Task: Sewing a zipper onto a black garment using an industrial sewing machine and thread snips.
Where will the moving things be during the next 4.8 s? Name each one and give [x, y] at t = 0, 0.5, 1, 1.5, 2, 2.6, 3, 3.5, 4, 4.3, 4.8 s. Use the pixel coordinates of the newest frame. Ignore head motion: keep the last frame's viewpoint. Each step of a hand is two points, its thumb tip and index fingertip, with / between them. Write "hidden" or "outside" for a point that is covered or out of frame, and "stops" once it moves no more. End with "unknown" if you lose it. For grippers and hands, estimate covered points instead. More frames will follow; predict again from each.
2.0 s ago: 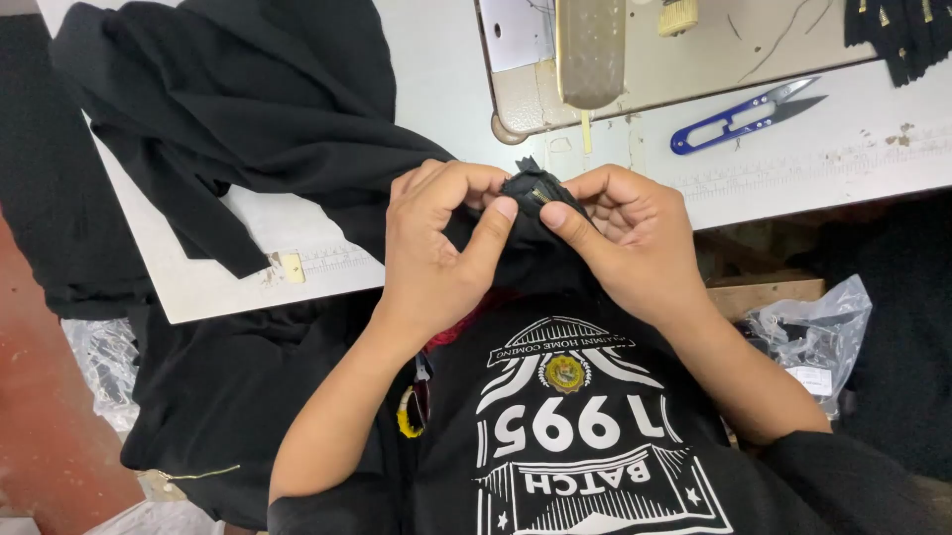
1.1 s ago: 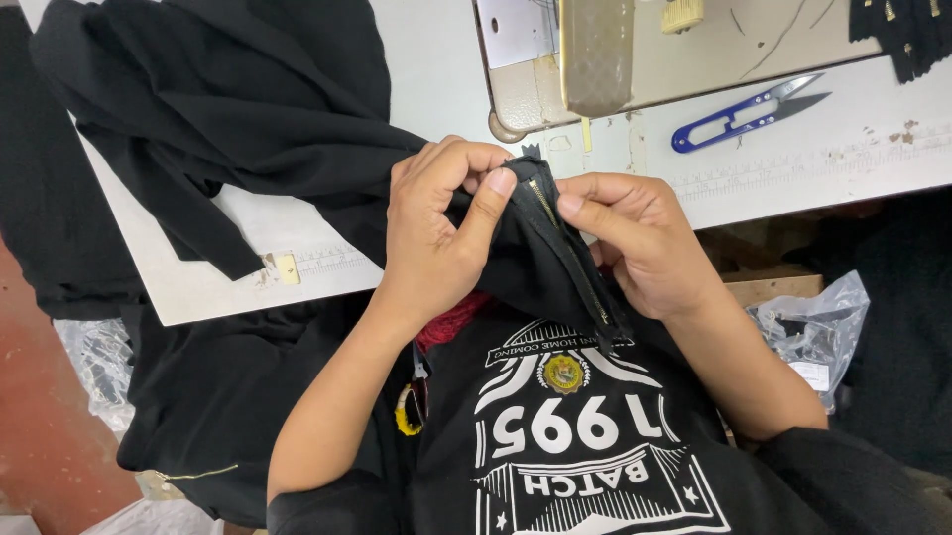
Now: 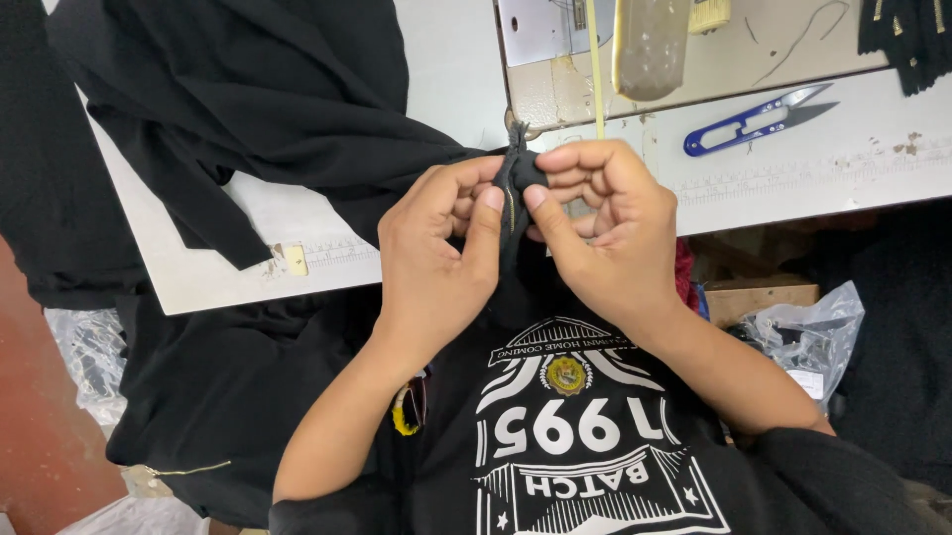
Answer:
black garment with zipper: [312, 125] [310, 125] [312, 124] [318, 118] [315, 107] [297, 113] [302, 128] [300, 121] [297, 119] [297, 122] [283, 112]
blue thread snips: [760, 120] [760, 120] [760, 120] [760, 120] [760, 120] [760, 120] [751, 116] [624, 247] [471, 220] [464, 203] [435, 166]
left hand: [493, 192]/[510, 167] [474, 173]/[490, 170] [480, 144]/[483, 159] [478, 142]/[481, 169] [484, 145]/[493, 131] [591, 153]/[606, 124] [731, 142]/[726, 141] [608, 258]/[605, 235] [476, 193]/[472, 186] [464, 192]/[467, 176] [449, 153]/[463, 156]
right hand: [532, 194]/[545, 168] [539, 167]/[520, 126] [511, 175]/[549, 149] [502, 173]/[537, 171] [508, 163]/[529, 141] [515, 111]/[510, 116] [512, 135]/[512, 131] [497, 161]/[495, 156] [496, 174]/[492, 170] [479, 166]/[487, 150] [481, 151]/[487, 159]

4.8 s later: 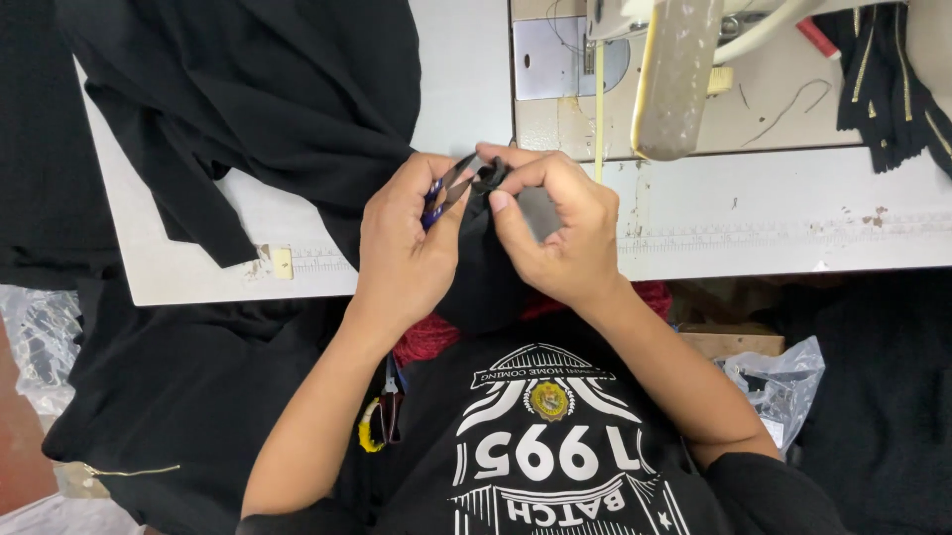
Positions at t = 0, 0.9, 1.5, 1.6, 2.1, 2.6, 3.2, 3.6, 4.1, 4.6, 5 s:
black garment with zipper: [302, 126] [305, 94] [306, 100] stops
left hand: [458, 183]/[471, 187] [465, 129]/[434, 167] [431, 138]/[421, 185] [425, 141]/[419, 187] [412, 151]/[414, 191] [424, 141]/[422, 184] [428, 132]/[424, 181] [430, 135]/[425, 181] [426, 144]/[423, 190] [410, 114]/[415, 167] [427, 132]/[419, 181]
right hand: [490, 186]/[495, 194] [515, 169]/[517, 169] [507, 178]/[509, 177] [505, 180]/[506, 177] [505, 181]/[507, 178] [505, 176]/[509, 173] [508, 169]/[509, 166] [508, 170]/[512, 166] stops

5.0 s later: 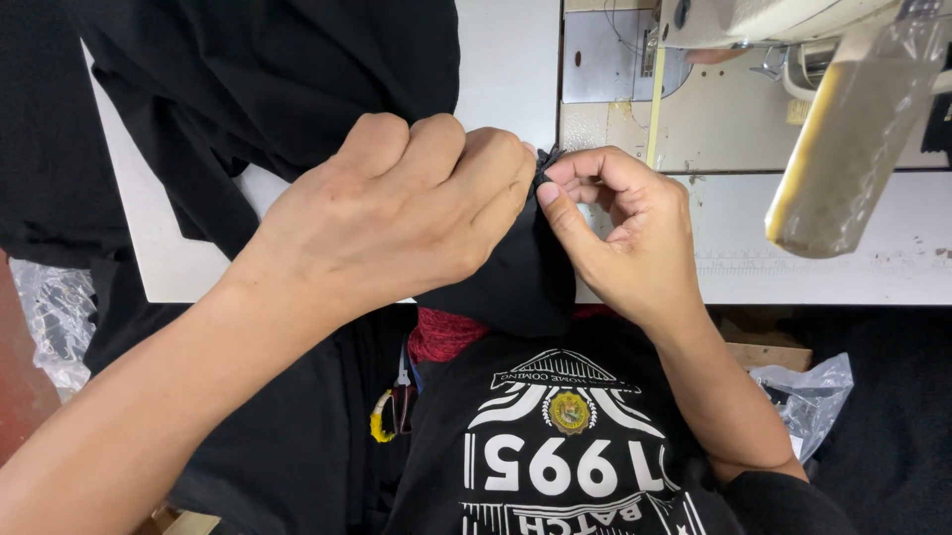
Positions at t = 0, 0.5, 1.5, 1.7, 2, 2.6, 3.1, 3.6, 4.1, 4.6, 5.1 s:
black garment with zipper: [327, 95] [303, 72] [328, 72] [317, 70] [326, 48] [336, 71] [334, 79] [334, 79] [333, 80] [334, 78] [308, 61]
blue thread snips: hidden [470, 129] [558, 105] [544, 70] hidden hidden hidden hidden hidden hidden [514, 127]
left hand: [461, 149]/[447, 201] [458, 119]/[500, 90] [610, 118]/[563, 139] [609, 97]/[578, 17] [559, 68]/[559, 89] [550, 132]/[502, 194] [565, 137]/[514, 178] [554, 143]/[503, 199] [566, 148]/[506, 190] [543, 157]/[506, 198] [598, 188]/[528, 94]
right hand: [545, 188]/[550, 184] [545, 180]/[547, 177] [621, 144]/[623, 143] [604, 155]/[608, 150] [605, 158]/[611, 150] [593, 171]/[598, 166] [598, 170]/[599, 170] [595, 170]/[596, 170] [589, 175]/[593, 174] [593, 176]/[594, 176] [585, 171]/[592, 165]

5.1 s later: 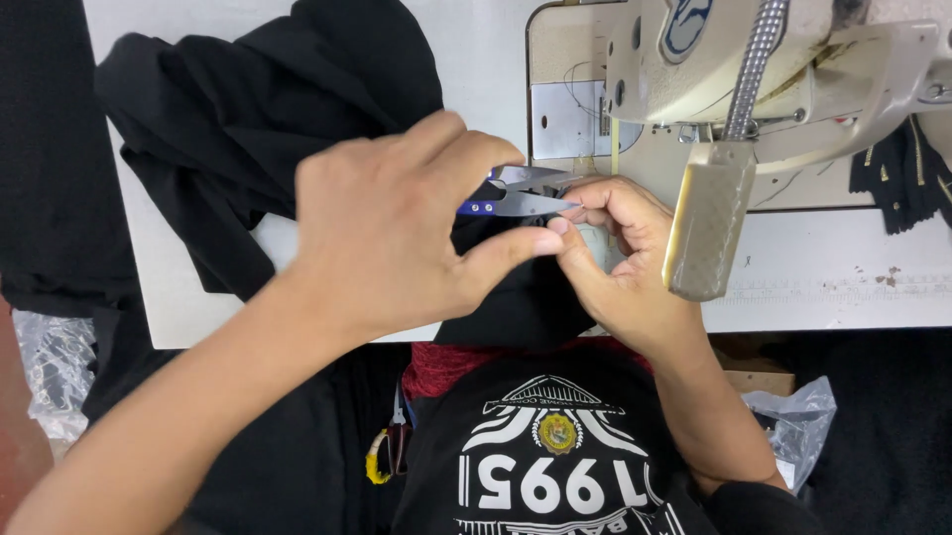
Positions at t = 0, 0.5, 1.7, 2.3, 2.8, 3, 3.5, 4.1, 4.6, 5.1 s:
black garment with zipper: [317, 137] [330, 151] [332, 158] [334, 162] [331, 163] [329, 163] [328, 177] [344, 171] [395, 188] [368, 176]
blue thread snips: [491, 190] [506, 205] hidden hidden hidden hidden hidden [746, 239] stops
left hand: [562, 239]/[502, 162] [520, 219]/[477, 238] [453, 230]/[457, 278] [473, 239]/[466, 317] [521, 231]/[474, 275] [497, 242]/[461, 284] [744, 272]/[757, 219] [487, 188]/[514, 143] [458, 235]/[434, 43] [530, 296]/[519, 244]
right hand: [556, 220]/[563, 215] [549, 226]/[552, 225] [552, 234]/[551, 234] [550, 241]/[549, 240] [539, 240]/[545, 242] [541, 243]/[540, 240] [513, 235]/[567, 174] [487, 278]/[528, 229] [515, 238]/[514, 223] [569, 266]/[559, 246]

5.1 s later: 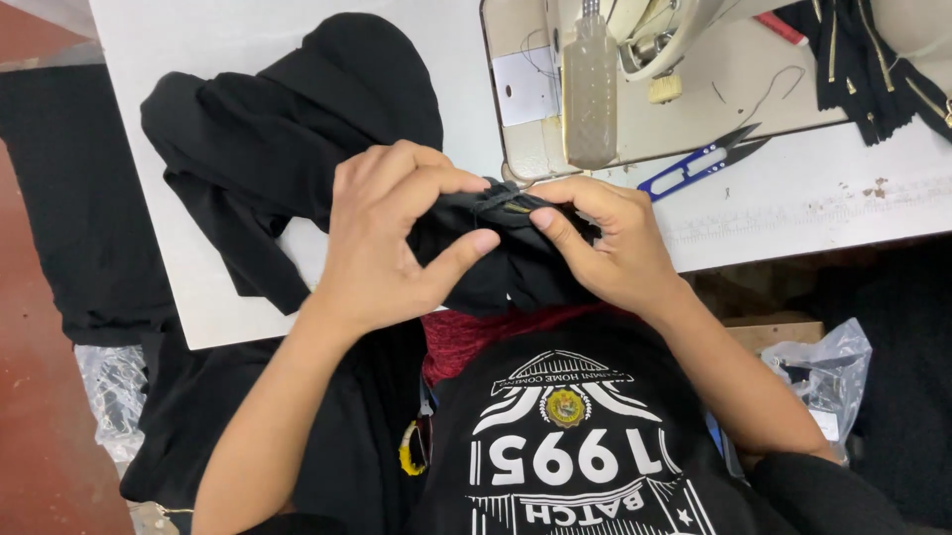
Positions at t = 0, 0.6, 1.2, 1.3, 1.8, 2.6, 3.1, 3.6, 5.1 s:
black garment with zipper: [339, 149] [347, 151] [344, 155] [345, 155] [347, 156] [355, 165] stops
left hand: [496, 236]/[482, 193] [502, 269]/[505, 266] [503, 256]/[493, 273] [496, 248]/[486, 267] [524, 288]/[502, 282] [500, 266]/[516, 282] [501, 261]/[527, 277] [490, 258]/[520, 286] [500, 245]/[499, 242]
right hand: [537, 212]/[527, 196] [558, 222]/[558, 232] [558, 249]/[563, 256] [562, 263]/[558, 268] [566, 265]/[567, 268] [557, 256]/[554, 263] [556, 250]/[562, 261] [564, 244]/[561, 254] [541, 251]/[522, 247]

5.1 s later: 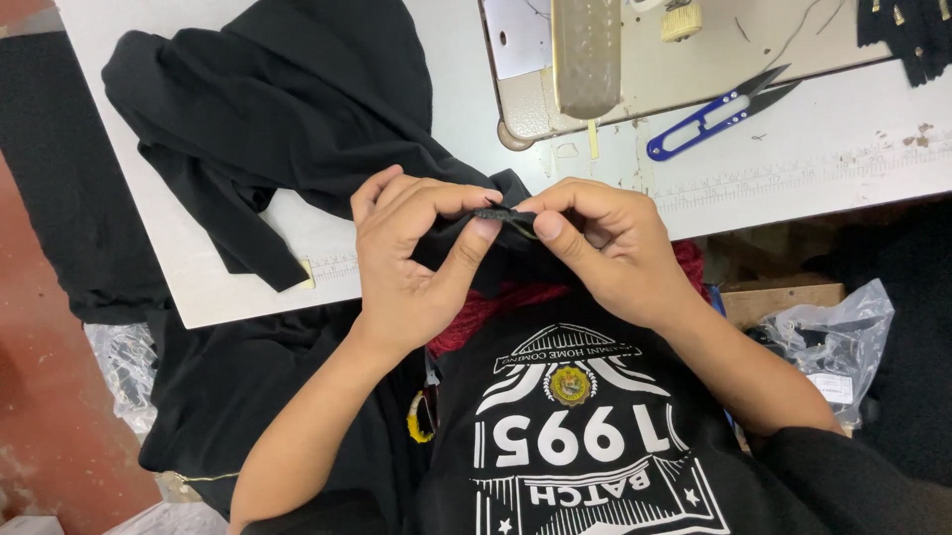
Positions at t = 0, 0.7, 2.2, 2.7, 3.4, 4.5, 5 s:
left hand: [494, 216]/[494, 212] [489, 208]/[506, 216] [519, 220]/[505, 235] [519, 205]/[507, 232] [518, 201]/[510, 212] [506, 255]/[524, 280] [511, 263]/[526, 269]
right hand: [540, 220]/[519, 217] [537, 237]/[521, 212] [541, 213]/[537, 204] [541, 205]/[534, 205] [544, 195]/[530, 198] [550, 240]/[549, 246] [564, 241]/[558, 252]

